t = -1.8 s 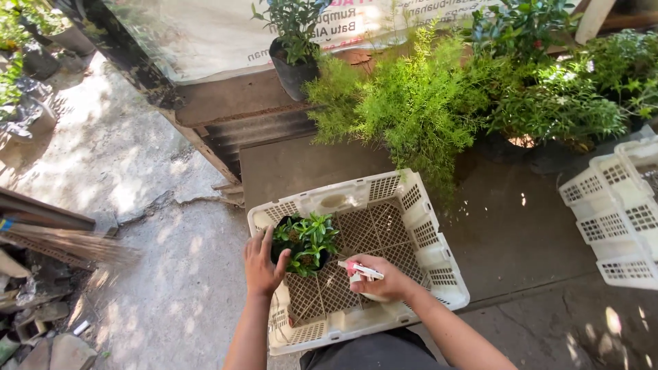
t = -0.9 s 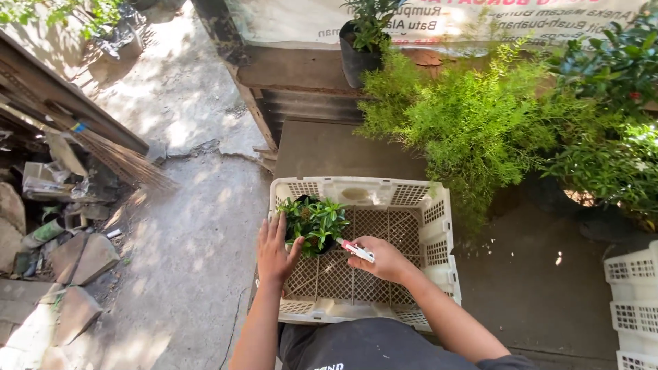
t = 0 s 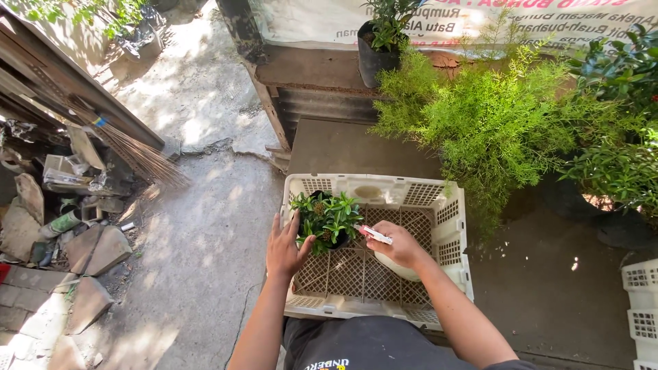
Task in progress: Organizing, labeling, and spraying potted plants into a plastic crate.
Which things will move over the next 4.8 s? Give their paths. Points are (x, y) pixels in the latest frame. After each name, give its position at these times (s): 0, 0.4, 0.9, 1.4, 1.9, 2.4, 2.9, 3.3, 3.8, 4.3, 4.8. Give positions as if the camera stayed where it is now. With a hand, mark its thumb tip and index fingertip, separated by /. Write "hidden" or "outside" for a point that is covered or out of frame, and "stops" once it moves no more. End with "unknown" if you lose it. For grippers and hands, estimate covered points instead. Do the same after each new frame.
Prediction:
white spray bottle with pink nozzle: (385, 248) (385, 251) (384, 252) (383, 252) (384, 252) (383, 251) (383, 252) (383, 250) (381, 251) (381, 250) (370, 257)
left hand: (314, 236)/(295, 208) (314, 237)/(295, 210) (315, 237)/(298, 210) (314, 237)/(297, 209) (316, 238)/(298, 210) (316, 238)/(299, 211) (320, 251)/(299, 219) (318, 251)/(312, 232) (329, 268)/(331, 244) (320, 263)/(324, 256) (332, 258)/(324, 260)
right hand: (370, 245)/(372, 242) (372, 247)/(370, 243) (371, 251)/(371, 248) (371, 251)/(372, 249) (373, 251)/(372, 247) (373, 252)/(375, 249) (374, 252)/(375, 249) (376, 249)/(376, 245) (373, 250)/(372, 245) (373, 249)/(373, 241) (358, 255)/(359, 239)

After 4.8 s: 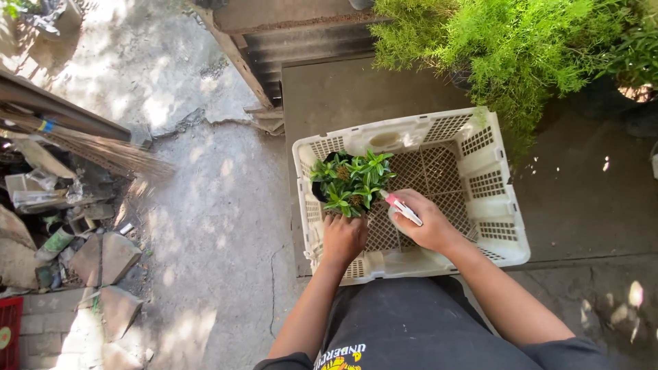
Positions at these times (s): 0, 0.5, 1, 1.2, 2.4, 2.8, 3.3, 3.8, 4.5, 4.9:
white spray bottle with pink nozzle: (406, 215) (405, 220) (404, 222) (402, 219) (397, 217) (404, 216) (396, 215) (396, 213) (397, 217) (390, 219)
left hand: (363, 222)/(356, 226) (348, 226)/(345, 216) (351, 226)/(345, 220) (348, 220)/(343, 217) (347, 208)/(334, 210) (343, 213)/(334, 207) (348, 207)/(333, 208) stops
right hand: (393, 215)/(390, 198) (390, 217)/(391, 207) (385, 223)/(390, 212) (385, 223)/(387, 210) (382, 220)/(387, 209) (393, 212)/(392, 205) (383, 214)/(389, 207) (384, 213)/(386, 199) (387, 214)/(393, 203) (380, 219)/(388, 207)

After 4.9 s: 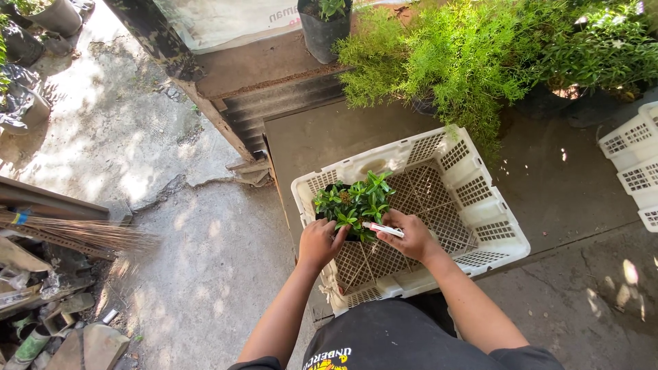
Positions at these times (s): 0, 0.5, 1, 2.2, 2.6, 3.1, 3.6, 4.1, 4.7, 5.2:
white spray bottle with pink nozzle: (388, 232) (397, 227) (398, 234) (406, 234) (421, 231) (437, 230) (426, 232) (431, 233) stops
left hand: (347, 228)/(332, 236) (346, 227)/(332, 234) (345, 226)/(331, 234) (342, 222)/(328, 230) (343, 227)/(328, 220) (354, 232)/(333, 224) (355, 229)/(338, 230) (352, 230)/(337, 231) (351, 239)/(335, 221) (363, 239)/(336, 217)
right hand: (378, 234)/(382, 222) (386, 228)/(387, 218) (384, 236)/(385, 226) (396, 239)/(391, 228) (412, 245)/(404, 224) (431, 243)/(423, 229) (422, 247)/(416, 236) (428, 246)/(423, 238) (425, 243)/(418, 234) (423, 243)/(415, 230)

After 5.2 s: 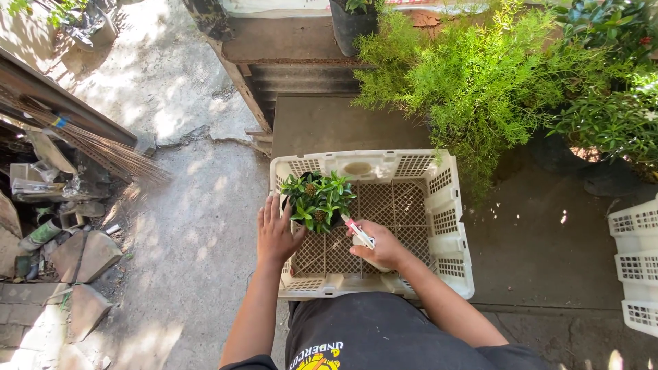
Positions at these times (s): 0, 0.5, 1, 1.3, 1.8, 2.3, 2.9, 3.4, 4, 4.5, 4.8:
white spray bottle with pink nozzle: (365, 242) (362, 240) (363, 240) (364, 239) (369, 239) (354, 242) (347, 231) (343, 231) (356, 230) (344, 229) (345, 230)
left hand: (305, 227)/(287, 198) (313, 230)/(295, 196) (317, 235)/(306, 199) (318, 236)/(308, 199) (314, 229)/(299, 195) (310, 225)/(295, 194) (313, 218)/(296, 183) stops
right hand: (351, 251)/(351, 236) (351, 250)/(353, 241) (351, 249)/(349, 238) (351, 247)/(348, 234) (357, 243)/(355, 231) (341, 242)/(342, 228) (336, 236)/(338, 228) (334, 237)/(335, 222) (345, 229)/(346, 217) (336, 236)/(337, 226) (336, 239)/(338, 229)

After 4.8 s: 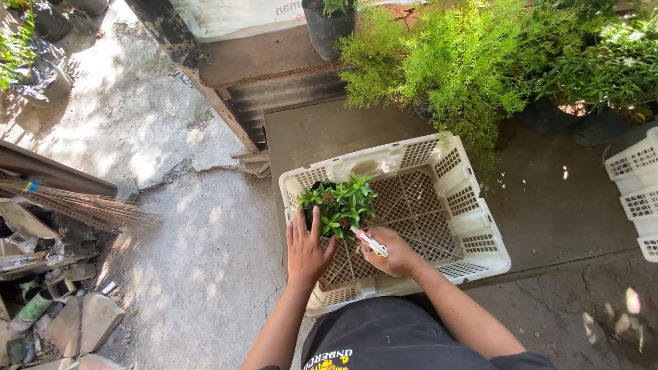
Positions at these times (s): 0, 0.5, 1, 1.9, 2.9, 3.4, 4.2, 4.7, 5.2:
white spray bottle with pink nozzle: (373, 245) (373, 243) (383, 247) (383, 250) (391, 239) (394, 252) (426, 237) stops
left hand: (335, 237)/(313, 207) (335, 237)/(313, 207) (334, 239)/(313, 209) (335, 241)/(314, 210) (336, 241)/(317, 211) (339, 244)/(318, 218) (359, 270)/(333, 258) (356, 268)/(332, 256) (360, 268)/(332, 253)
right hand: (367, 256)/(366, 246) (365, 252)/(363, 241) (376, 249)/(374, 240) (372, 253)/(368, 242) (382, 240)/(376, 222) (387, 254)/(378, 232) (408, 233)/(396, 214) (403, 233)/(393, 224) (400, 231)/(392, 220)

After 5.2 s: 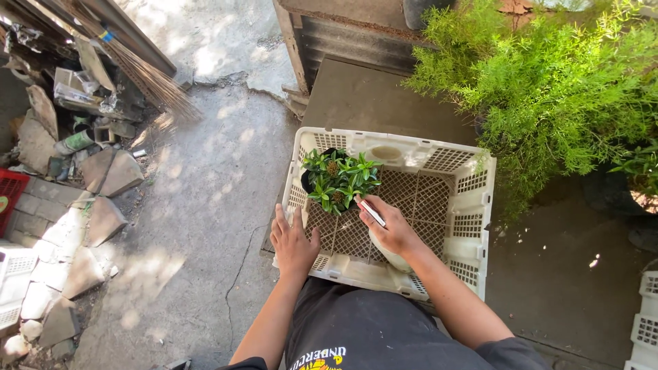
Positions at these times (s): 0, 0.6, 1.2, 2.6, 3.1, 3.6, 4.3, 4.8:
white spray bottle with pink nozzle: (382, 231) (380, 234) (382, 231) (346, 247) (339, 243) stops
left hand: (316, 231)/(296, 207) (311, 196)/(300, 165) (313, 198)/(298, 170) (312, 195)/(300, 163) (311, 197)/(305, 160) stops
right hand: (361, 214)/(361, 200) (358, 213)/(355, 199) (350, 199)/(351, 191) (332, 192)/(338, 187) (325, 188)/(330, 185) (320, 188)/(328, 184) stops

